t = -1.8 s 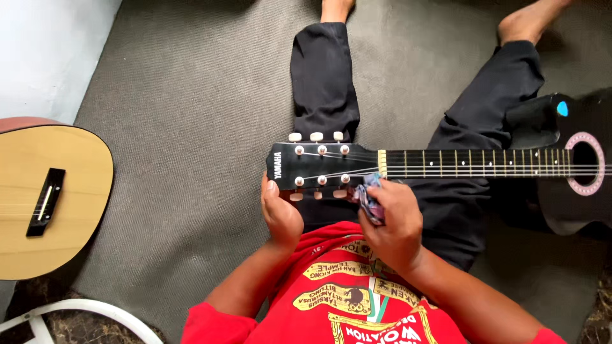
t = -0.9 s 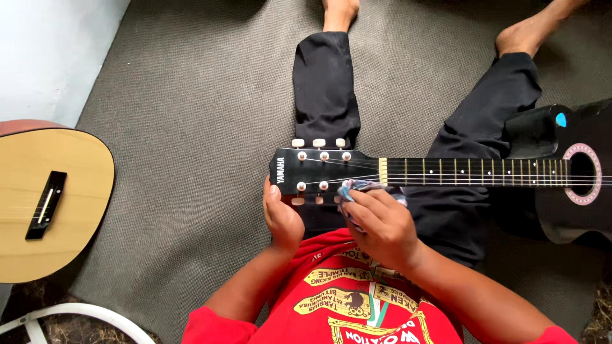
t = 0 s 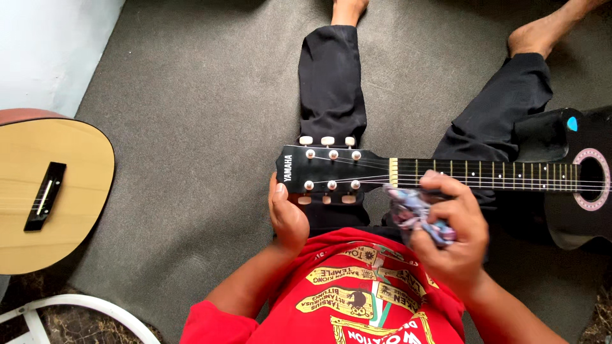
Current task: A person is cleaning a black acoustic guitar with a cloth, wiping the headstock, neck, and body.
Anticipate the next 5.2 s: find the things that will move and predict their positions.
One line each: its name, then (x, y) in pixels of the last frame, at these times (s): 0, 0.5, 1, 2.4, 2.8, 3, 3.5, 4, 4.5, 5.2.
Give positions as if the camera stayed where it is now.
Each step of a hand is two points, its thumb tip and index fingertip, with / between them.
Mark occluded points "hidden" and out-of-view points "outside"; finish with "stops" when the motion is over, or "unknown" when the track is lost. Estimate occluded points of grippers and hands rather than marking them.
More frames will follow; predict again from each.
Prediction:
blue and pink patterned cloth: (417, 214) (408, 211) (372, 198) (389, 190) (398, 192) (384, 190) (378, 189) (371, 166) (384, 157) (391, 158)
left hand: (278, 187)/(287, 167) (280, 185)/(293, 166) (274, 180)/(294, 177) (306, 175)/(313, 164) (308, 173)/(316, 165) (307, 171)/(317, 165) (307, 166)/(318, 164) (305, 168)/(317, 167) (302, 168)/(313, 172) (306, 166)/(320, 167)
right hand: (420, 226)/(427, 223) (414, 215)/(420, 180) (368, 207)/(370, 197) (377, 194)/(377, 187) (385, 193)/(384, 185) (370, 191)/(371, 185) (363, 191)/(363, 185) (373, 168)/(368, 160) (327, 179)/(331, 175) (345, 189)/(340, 169)

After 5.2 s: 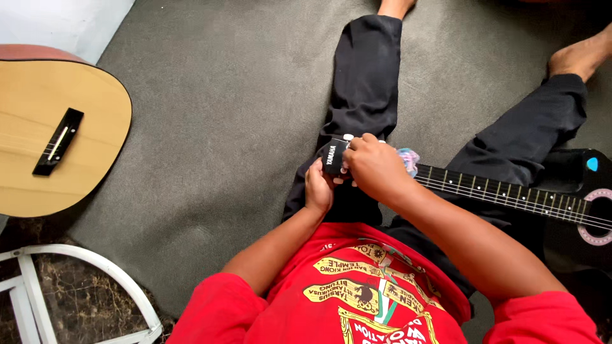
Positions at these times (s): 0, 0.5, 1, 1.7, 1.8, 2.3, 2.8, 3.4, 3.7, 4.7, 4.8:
blue and pink patterned cloth: (405, 161) (355, 162) (369, 157) (366, 158) (359, 176) (390, 135) (362, 201) (390, 157) (443, 210) (387, 191) (389, 198)
right hand: (355, 185)/(354, 164) (351, 168)/(352, 155) (367, 154)/(373, 151) (376, 179)/(378, 164) (367, 189)/(362, 179) (402, 147)/(409, 136) (386, 209)/(378, 175) (385, 180)/(392, 176) (453, 202)/(462, 207) (379, 205)/(382, 197) (383, 209)/(391, 206)

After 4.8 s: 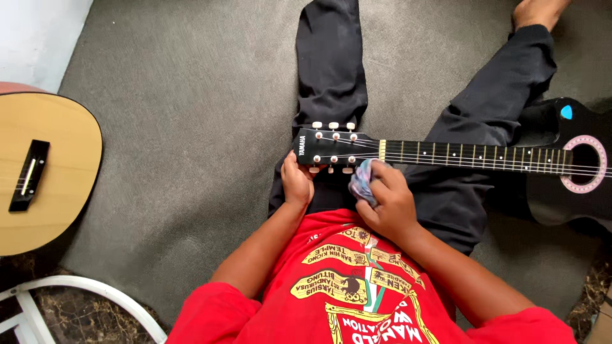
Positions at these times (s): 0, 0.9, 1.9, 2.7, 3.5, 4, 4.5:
blue and pink patterned cloth: (363, 183) (365, 195) (349, 172) (340, 171) (346, 172) (353, 114) (345, 126)
right hand: (359, 194)/(366, 190) (371, 184)/(379, 183) (318, 186)/(314, 177) (310, 180)/(312, 174) (327, 188)/(323, 184) (337, 107)/(335, 86) (339, 125)/(328, 113)

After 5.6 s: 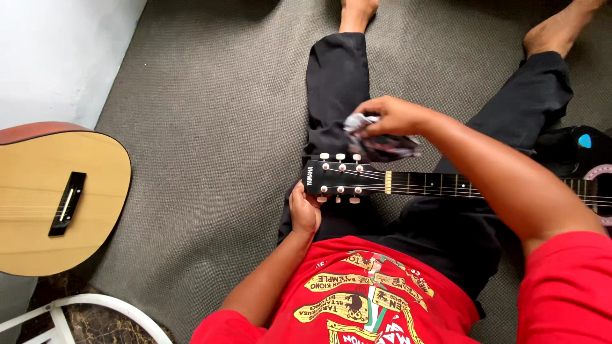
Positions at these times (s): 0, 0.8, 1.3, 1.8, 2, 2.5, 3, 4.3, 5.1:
blue and pink patterned cloth: (375, 140) (338, 137) (389, 141) (339, 149) (382, 147) (320, 149) (321, 142) (367, 152) (370, 144)
right hand: (365, 136)/(351, 121) (328, 136)/(319, 123) (377, 133)/(365, 126) (341, 157)/(330, 151) (377, 145)/(365, 139) (324, 160)/(314, 153) (327, 152)/(315, 142) (370, 158)/(357, 150) (362, 139)/(351, 130)

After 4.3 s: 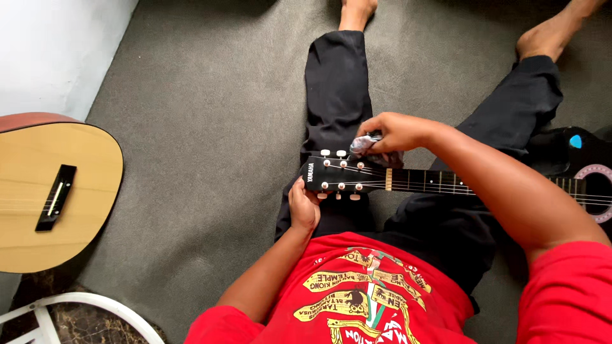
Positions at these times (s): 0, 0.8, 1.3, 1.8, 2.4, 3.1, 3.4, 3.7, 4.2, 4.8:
blue and pink patterned cloth: (369, 148) (371, 141) (341, 147) (317, 146) (359, 136) (335, 135) (324, 133) (334, 156) (359, 131) (301, 195)
right hand: (372, 154)/(359, 146) (364, 136)/(352, 126) (347, 153)/(334, 149) (318, 155)/(306, 142) (356, 139)/(350, 130) (304, 162)/(303, 165) (326, 141)/(319, 129) (318, 191)/(307, 189) (368, 110)/(362, 94) (295, 205)/(283, 189)

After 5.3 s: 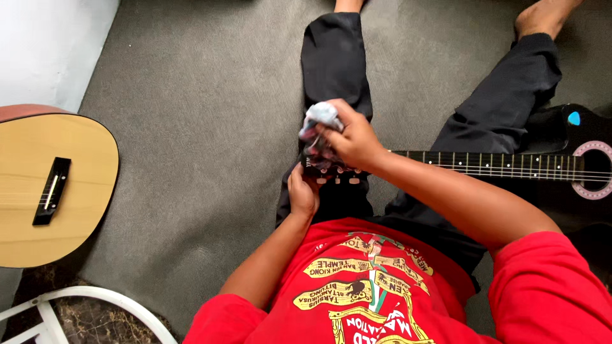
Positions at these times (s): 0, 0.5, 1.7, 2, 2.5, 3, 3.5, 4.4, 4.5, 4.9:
blue and pink patterned cloth: (320, 127) (325, 127) (333, 145) (350, 125) (359, 104) (303, 149) (308, 127) (339, 102) (340, 105) (348, 106)
left hand: (301, 164)/(313, 161) (303, 163)/(313, 162) (303, 162)/(312, 163) (303, 163)/(312, 163) (303, 164)/(313, 165) (300, 167)/(311, 162) (299, 164)/(311, 161) (288, 164)/(310, 159) stops
right hand: (317, 128)/(318, 108) (324, 128)/(318, 108) (336, 156)/(339, 145) (321, 166)/(326, 161) (331, 106)/(355, 81) (307, 159)/(297, 144) (313, 131)/(299, 122) (303, 129)/(311, 136) (303, 133)/(312, 141) (307, 139)/(315, 139)

